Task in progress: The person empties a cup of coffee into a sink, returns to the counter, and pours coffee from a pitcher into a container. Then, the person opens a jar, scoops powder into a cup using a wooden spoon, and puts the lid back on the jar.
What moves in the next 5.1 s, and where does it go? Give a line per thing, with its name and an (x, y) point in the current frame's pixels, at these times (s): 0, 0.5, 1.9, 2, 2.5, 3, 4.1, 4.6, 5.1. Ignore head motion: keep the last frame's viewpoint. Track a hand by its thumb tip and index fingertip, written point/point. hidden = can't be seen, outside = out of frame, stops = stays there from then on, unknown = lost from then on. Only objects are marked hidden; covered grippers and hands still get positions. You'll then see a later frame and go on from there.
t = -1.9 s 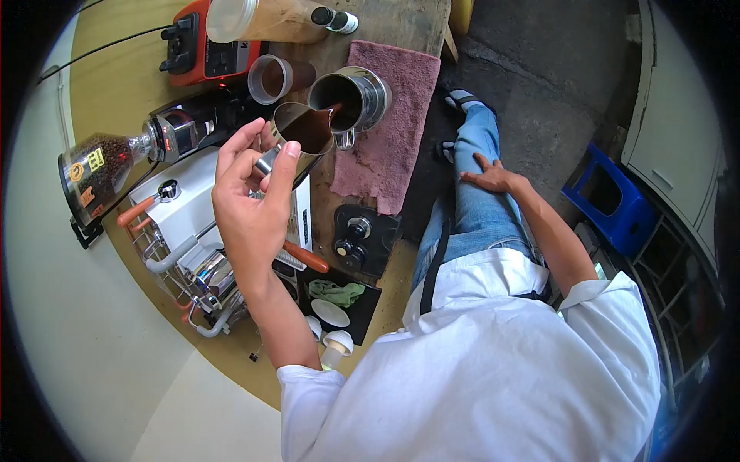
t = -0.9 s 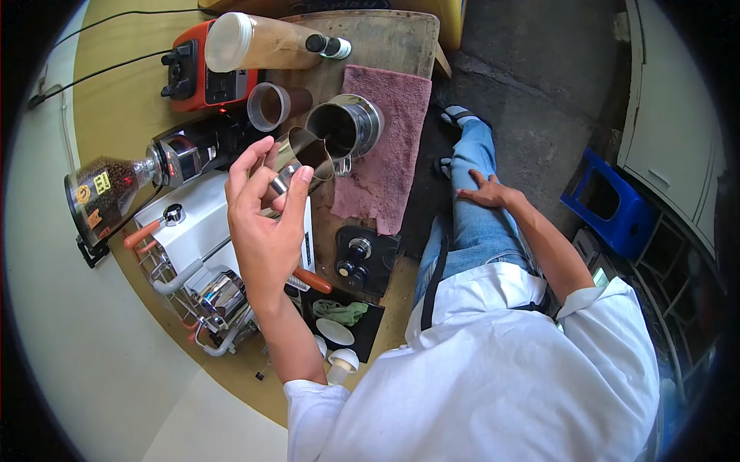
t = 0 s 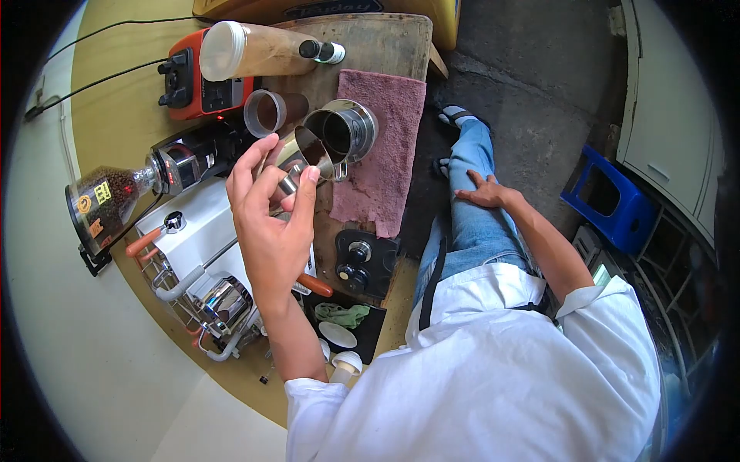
small steel pitcher: (301, 159) (298, 157) (339, 202) (340, 206) (340, 208) hidden hidden hidden hidden
steel drip coffee filter: (340, 132) (340, 132) (340, 132) (340, 132) (322, 148) (327, 215) stops
clear plastic cup of coffee: hidden hidden hidden hidden hidden (295, 210) (328, 142) (343, 132) (335, 129)
left hand: (309, 172)/(296, 175) (292, 167)/(279, 191) (337, 216)/(337, 208) (339, 219)/(342, 211) (345, 231)/(340, 225) (360, 280)/(350, 276) (317, 251)/(302, 252) (358, 165)/(279, 151) (361, 136)/(276, 121)
right hand: (457, 193)/(470, 171) (454, 193)/(469, 171) (374, 164)/(324, 104) (352, 179)/(287, 123) (319, 198)/(247, 157) (330, 247)/(270, 229) (365, 164)/(298, 105) (363, 152)/(316, 90) (376, 135)/(314, 87)

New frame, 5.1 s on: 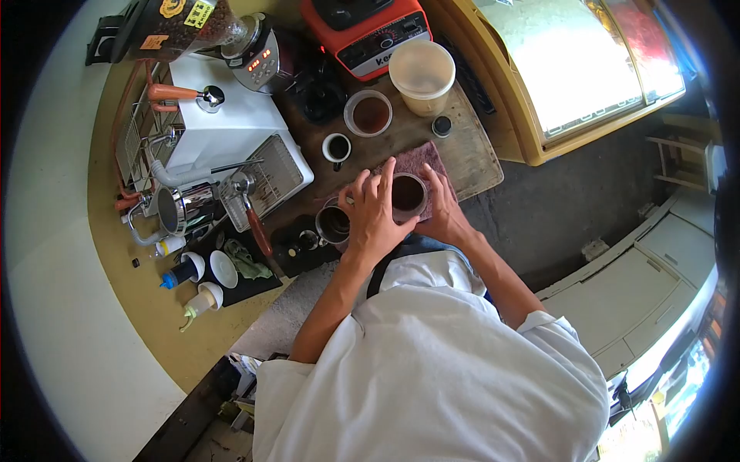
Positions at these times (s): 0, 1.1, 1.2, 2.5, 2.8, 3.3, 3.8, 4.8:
green cloth: (245, 260) (245, 260) (245, 260) (245, 260) (245, 260) (243, 256) (255, 335) (496, 240)
left hand: (415, 219)/(391, 161) (412, 225)/(390, 169) (412, 223)/(392, 170) (289, 293)/(285, 276) (255, 282)/(252, 279) (241, 266)/(234, 266) (239, 332)/(237, 322) (424, 242)/(394, 200)
right hand: (415, 216)/(427, 165) (367, 139)/(338, 100) (367, 138)/(335, 97) (356, 148)/(323, 109) (346, 169)/(327, 142) (362, 210)/(354, 186) (254, 335)/(231, 312) (515, 230)/(514, 218)

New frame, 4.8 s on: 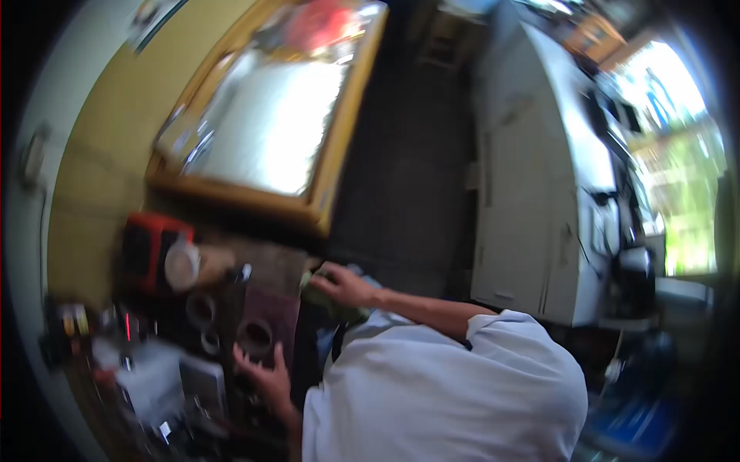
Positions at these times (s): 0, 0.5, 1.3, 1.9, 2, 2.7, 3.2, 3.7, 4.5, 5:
green cloth: (326, 296) (280, 304) (252, 297) (285, 294) (285, 296) (279, 303) (282, 299) (277, 300) (282, 307) (279, 307)
left hand: (278, 348)/(236, 344) (275, 326)/(239, 356) (272, 334)/(233, 352) (271, 334)/(236, 344) (274, 334)/(237, 341) (280, 338)/(242, 330) (278, 340)/(235, 331) (266, 352)/(235, 324) (269, 334)/(221, 337) (272, 339)/(224, 334)
right hand: (314, 282)/(314, 274) (264, 302)/(268, 291) (245, 345)/(228, 341) (257, 320)/(256, 315) (248, 321)/(249, 315) (244, 322)/(243, 315) (260, 315)/(261, 309) (248, 319)/(245, 312) (261, 294)/(249, 290) (255, 307)/(249, 303)

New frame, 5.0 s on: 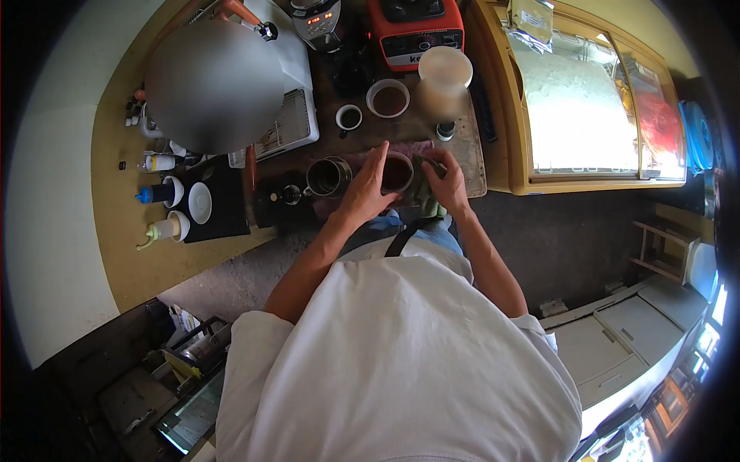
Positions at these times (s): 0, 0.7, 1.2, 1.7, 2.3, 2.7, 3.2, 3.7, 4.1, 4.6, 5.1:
green cloth: (430, 188) (431, 203) (433, 202) (431, 205) (424, 205) (424, 207) (428, 214) (449, 190) (381, 198) (200, 232) (228, 211)
left hand: (398, 196)/(385, 142) (384, 195)/(410, 149) (407, 192)/(404, 134) (401, 195)/(404, 145) (395, 198)/(416, 151) (398, 196)/(410, 144) (401, 196)/(398, 140) (419, 199)/(408, 139) (357, 212)/(355, 156) (193, 231)/(178, 220) (210, 208)/(205, 206)
right hand: (425, 165)/(426, 156) (416, 169)/(416, 161) (413, 171)/(410, 162) (415, 171)/(413, 159) (413, 172)/(413, 159) (417, 176)/(414, 162) (416, 182)/(413, 169) (451, 165)/(450, 152) (388, 180)/(386, 161) (353, 180)/(350, 169) (402, 162)/(402, 163)

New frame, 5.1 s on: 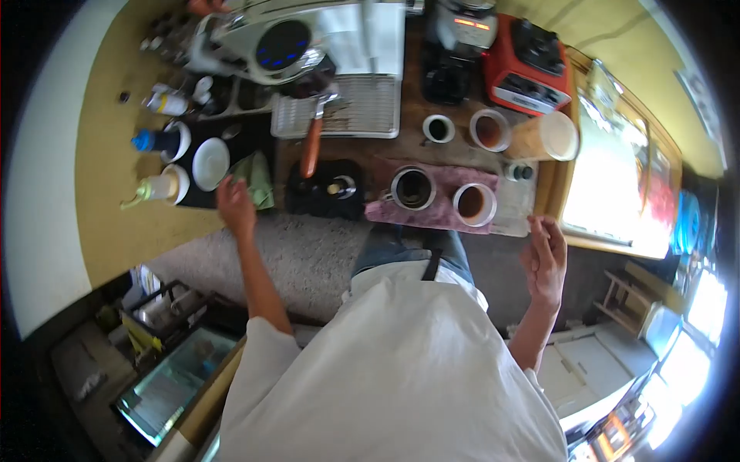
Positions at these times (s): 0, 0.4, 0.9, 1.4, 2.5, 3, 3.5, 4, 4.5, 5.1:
tall plastic jar of brown powder: (540, 137) (540, 137) (564, 139) (598, 211) (489, 252) (489, 264) (487, 257) (477, 263) (495, 249) (488, 243)
translucent white jar lid: (560, 135) (560, 135) (586, 138) (640, 221) (540, 241) (548, 254) (543, 240) (562, 252) (523, 213) (510, 203)
left hand: (241, 180)/(231, 175) (290, 191)/(272, 178) (453, 210)/(449, 197) (597, 275)/(610, 194) (502, 303)/(512, 239) (509, 312)/(513, 248) (508, 304)/(515, 242) (503, 304)/(513, 244) (507, 296)/(522, 226) (503, 289)/(502, 222)
right hand: (537, 222)/(528, 218) (562, 155)/(595, 128) (574, 151)/(599, 116) (619, 246)/(653, 187) (539, 278)/(536, 216) (554, 288)/(551, 252) (544, 254)/(536, 208) (561, 280)/(549, 228) (553, 228)/(524, 187) (547, 239)/(544, 233)

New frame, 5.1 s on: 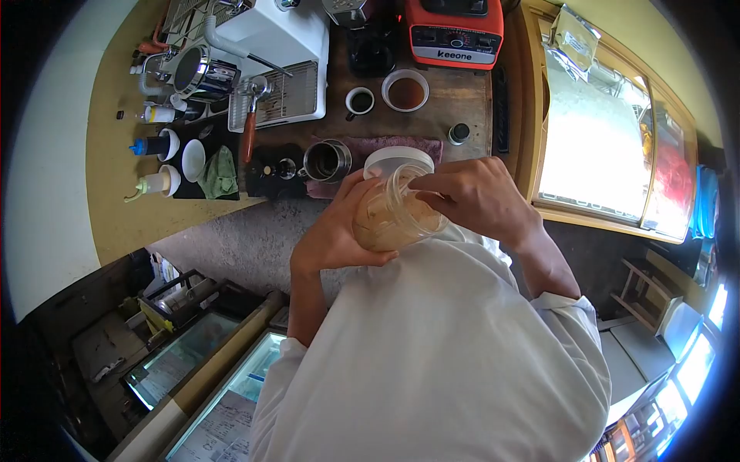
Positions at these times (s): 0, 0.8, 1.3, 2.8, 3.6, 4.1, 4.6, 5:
tall plastic jar of brown powder: (399, 210) (378, 209) (380, 205) (364, 216) (355, 224) (363, 227) (365, 219) (366, 214)
translucent white jar lid: (397, 159) (379, 171) (379, 167) (338, 181) (330, 193) (340, 196) (342, 189) (353, 184)
small wooden spoon: (407, 193) hidden hidden (387, 207) (368, 220) (367, 219) (373, 208) hidden
left hand: (389, 258)/(383, 181) (390, 236)/(361, 170) (386, 231)/(360, 166) (373, 230)/(330, 180) (367, 237)/(315, 196) (370, 235)/(329, 200) (368, 227)/(333, 193) (365, 220)/(334, 186)
right hand: (432, 195)/(426, 188) (430, 230)/(419, 221) (426, 207)/(423, 204) (425, 222)/(420, 208) (400, 228)/(386, 212) (400, 232)/(382, 223) (406, 224)/(393, 214) (396, 237)/(389, 232)

